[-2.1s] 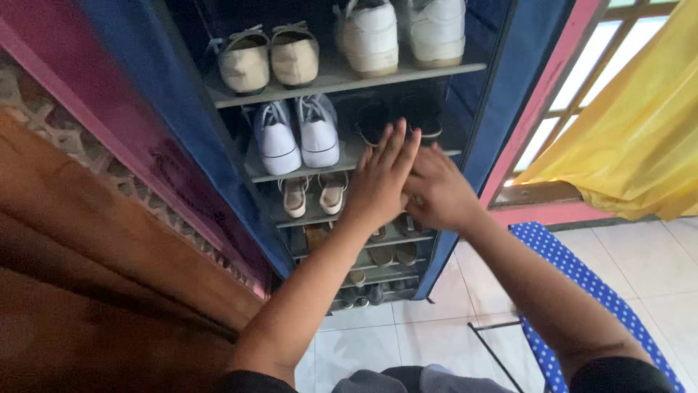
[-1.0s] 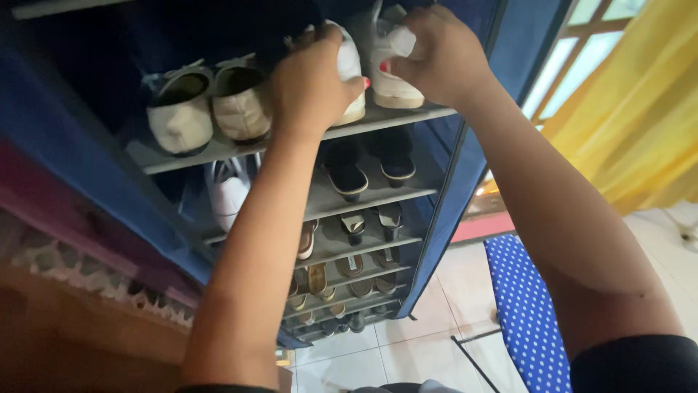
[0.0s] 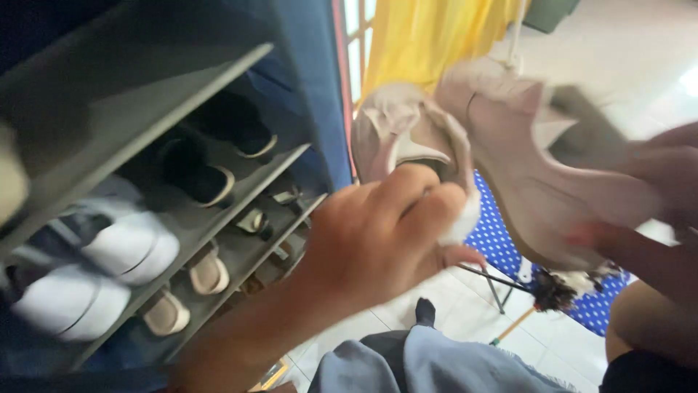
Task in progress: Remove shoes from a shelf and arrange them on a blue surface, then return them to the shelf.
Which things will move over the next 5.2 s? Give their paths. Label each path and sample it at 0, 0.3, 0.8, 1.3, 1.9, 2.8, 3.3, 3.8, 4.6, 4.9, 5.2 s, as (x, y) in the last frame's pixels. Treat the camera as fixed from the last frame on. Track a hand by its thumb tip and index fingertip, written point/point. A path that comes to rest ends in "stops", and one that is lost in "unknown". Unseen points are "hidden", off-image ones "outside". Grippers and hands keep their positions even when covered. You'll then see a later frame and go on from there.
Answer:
cream strap sneaker: (412, 147) (450, 180) (441, 149) (418, 140) (409, 144) (421, 154) stops
cream strap sneaker: (540, 164) (495, 202) (473, 163) (446, 145) (436, 149) (449, 160) stops
beige ballet flat: (9, 175) (9, 175) (9, 175) (9, 175) (9, 175) (9, 175) (9, 175) outside outside (65, 354) (291, 320)
beige ballet flat: outside outside outside outside outside outside outside outside outside (309, 167) (428, 237)
left hand: (485, 266)/(456, 197) (474, 210)/(468, 180) (445, 178)/(443, 166) (421, 170)/(419, 162) (410, 181)/(408, 174) (338, 211)/(332, 207) (143, 294)/(129, 290) outside (76, 341)/(23, 364) outside outside
right hand: (573, 227)/(595, 178) (504, 212)/(514, 199) (478, 189)/(479, 179) (440, 173)/(440, 167) (436, 181)/(433, 174) (384, 172)/(379, 160) (289, 210)/(278, 204) (8, 196)/outside (139, 236)/(125, 191) (414, 271)/(374, 210) (505, 317)/(460, 260)

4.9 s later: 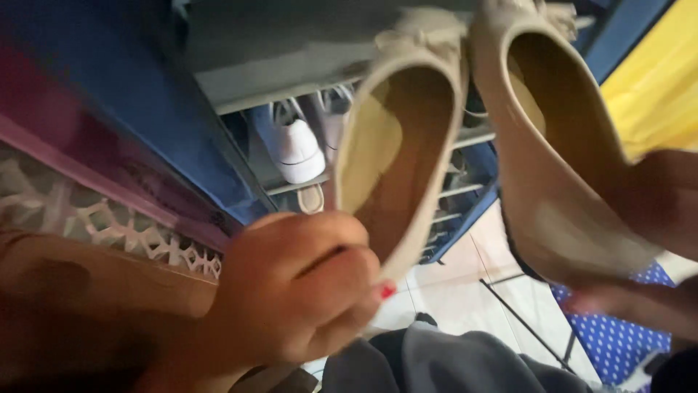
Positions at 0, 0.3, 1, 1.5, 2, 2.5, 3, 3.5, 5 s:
beige ballet flat: (398, 153) (502, 256) (592, 267) (641, 270) (628, 279) (611, 280) (619, 267) stops
beige ballet flat: (556, 147) (604, 289) (637, 290) (681, 295) (659, 304) (633, 307) (645, 292) stops
white lace-up sneaker: (292, 144) (292, 144) (292, 144) hidden hidden hidden hidden hidden (324, 132)
white lace-up sneaker: (334, 120) (334, 120) (334, 120) hidden hidden hidden hidden hidden (362, 128)
left hand: (379, 275)/(367, 267) (509, 356)/(487, 338) (579, 300)/(589, 285) (615, 302)/(621, 301) (598, 300)/(601, 301) (571, 292)/(573, 293) (573, 306)/(591, 286) (548, 247)/(559, 210) (343, 137)/(322, 117)
right hand: (588, 307)/(583, 226) outside/(630, 334) (625, 317)/(635, 316) (659, 318)/(662, 316) (640, 332)/(640, 325) (606, 331)/(601, 326) (603, 317)/(605, 299) (558, 244)/(565, 213) (362, 145)/(351, 106)

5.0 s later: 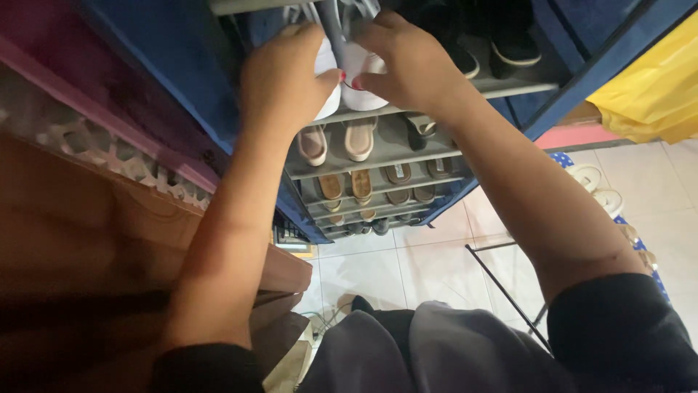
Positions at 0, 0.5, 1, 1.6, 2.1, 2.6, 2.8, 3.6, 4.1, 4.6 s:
white lace-up sneaker: (318, 66) (353, 131) (634, 236) (672, 318) (652, 317) (622, 311) (615, 312) (617, 317) (608, 297) (608, 297)
white lace-up sneaker: (362, 66) (422, 104) (683, 274) (686, 360) (673, 361) (643, 353) (636, 356) (628, 360) (621, 339) (621, 339)
left hand: (340, 75)/(317, 47) (401, 217)/(368, 191) outside/(687, 341) (693, 381)/(696, 366) (660, 349)/(660, 342) (619, 338)/(616, 333) (599, 332)/(601, 334) (610, 334)/(608, 332) (605, 335)/(627, 328) (595, 347)/(620, 343)
right hand: (360, 87)/(352, 37) (466, 229)/(486, 198) outside outside (674, 382)/(677, 382) (643, 378)/(640, 375) (638, 385)/(635, 383) (623, 380)/(623, 381) (618, 371)/(634, 370) (609, 359)/(636, 346)

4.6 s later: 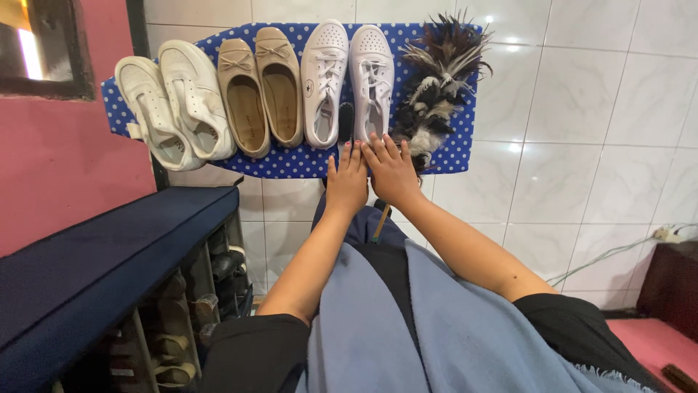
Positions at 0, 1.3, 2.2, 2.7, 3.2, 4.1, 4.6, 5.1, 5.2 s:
white-handled shoe brush: (346, 127) (410, 168) (453, 134) stops
left hand: (363, 178)/(363, 147) (403, 226)/(407, 202) (429, 203)/(433, 168) (357, 279)/(331, 248) outside outside outside outside outside
right hand: (375, 173)/(365, 143) (397, 200)/(396, 201) (437, 168)/(447, 152) (352, 260)/(338, 246) outside outside outside outside outside

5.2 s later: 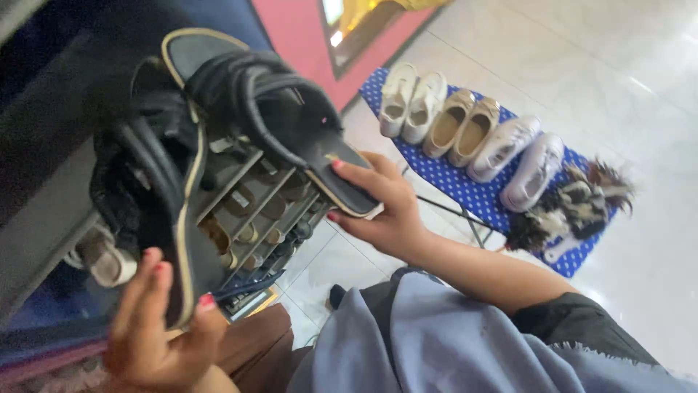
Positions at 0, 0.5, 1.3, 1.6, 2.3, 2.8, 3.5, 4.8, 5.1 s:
black cross-strap sandal: (153, 191) (437, 96) (512, 90) (494, 89) (484, 98) (465, 83) stops
black cross-strap sandal: (267, 115) (503, 107) (551, 107) (534, 99) (520, 105) (494, 90) stops
cream strappy heeled sandal: (82, 270) (82, 270) (82, 270) (82, 270) (82, 270) (82, 270) (82, 270) (166, 230) (248, 217)
cream strappy heeled sandal: (115, 237) (115, 237) (115, 237) (115, 237) (115, 237) (115, 237) (115, 237) (198, 180) (288, 184)
left hand: (196, 293)/(157, 263) (439, 176)/(443, 142) (516, 128)/(524, 105) (493, 127)/(502, 106) (478, 148)/(492, 119) (449, 157)/(446, 118) (243, 208)/(208, 184) (216, 263)/(173, 259) (292, 262)/(251, 248)
right hand: (331, 217)/(338, 164) (499, 176)/(521, 153) (549, 128)/(561, 122) (529, 114)/(544, 108) (497, 144)/(515, 118) (458, 149)/(461, 115) (248, 200)/(219, 180) (251, 222)/(223, 190) (334, 226)/(300, 195)

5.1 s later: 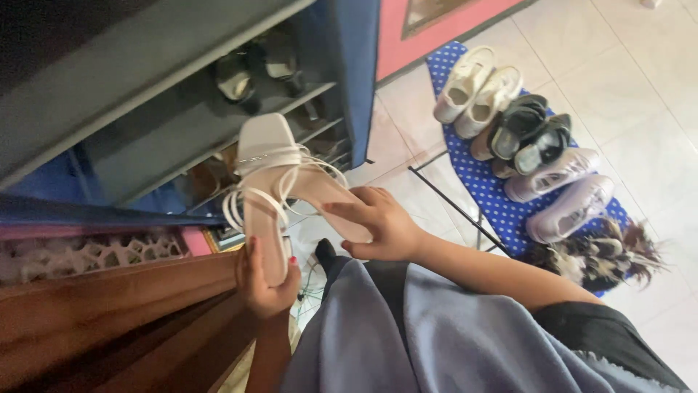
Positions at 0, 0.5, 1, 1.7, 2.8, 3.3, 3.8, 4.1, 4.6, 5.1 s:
cream strappy heeled sandal: (262, 202) (457, 157) (500, 94) (501, 77) (483, 72) stops
cream strappy heeled sandal: (322, 194) (501, 176) (547, 126) (529, 96) (514, 88) stops
black strappy heeled sandal: (236, 82) (236, 82) (236, 82) (236, 82) (236, 82) (236, 82) (236, 82) (276, 73) (275, 74) (294, 96)
black strappy heeled sandal: (281, 61) (281, 61) (281, 61) (281, 61) (281, 61) (281, 61) (281, 61) (314, 55) (315, 51) (337, 95)
left hand: (290, 261)/(255, 236) (450, 209)/(441, 171) (483, 137)/(484, 102) (494, 119)/(496, 87) (459, 152)/(453, 111) (411, 157)/(399, 123) (324, 122)/(313, 85) (291, 89)/(266, 60) (290, 85)/(278, 59) (310, 147)/(309, 124)
right hand: (349, 250)/(328, 206) (486, 223)/(501, 189) (518, 157)/(542, 142) (502, 113)/(530, 108) (472, 127)/(488, 98) (414, 154)/(407, 122) (344, 114)/(345, 70) (311, 81)/(324, 39) (314, 77)/(320, 48) (346, 151)/(343, 108)

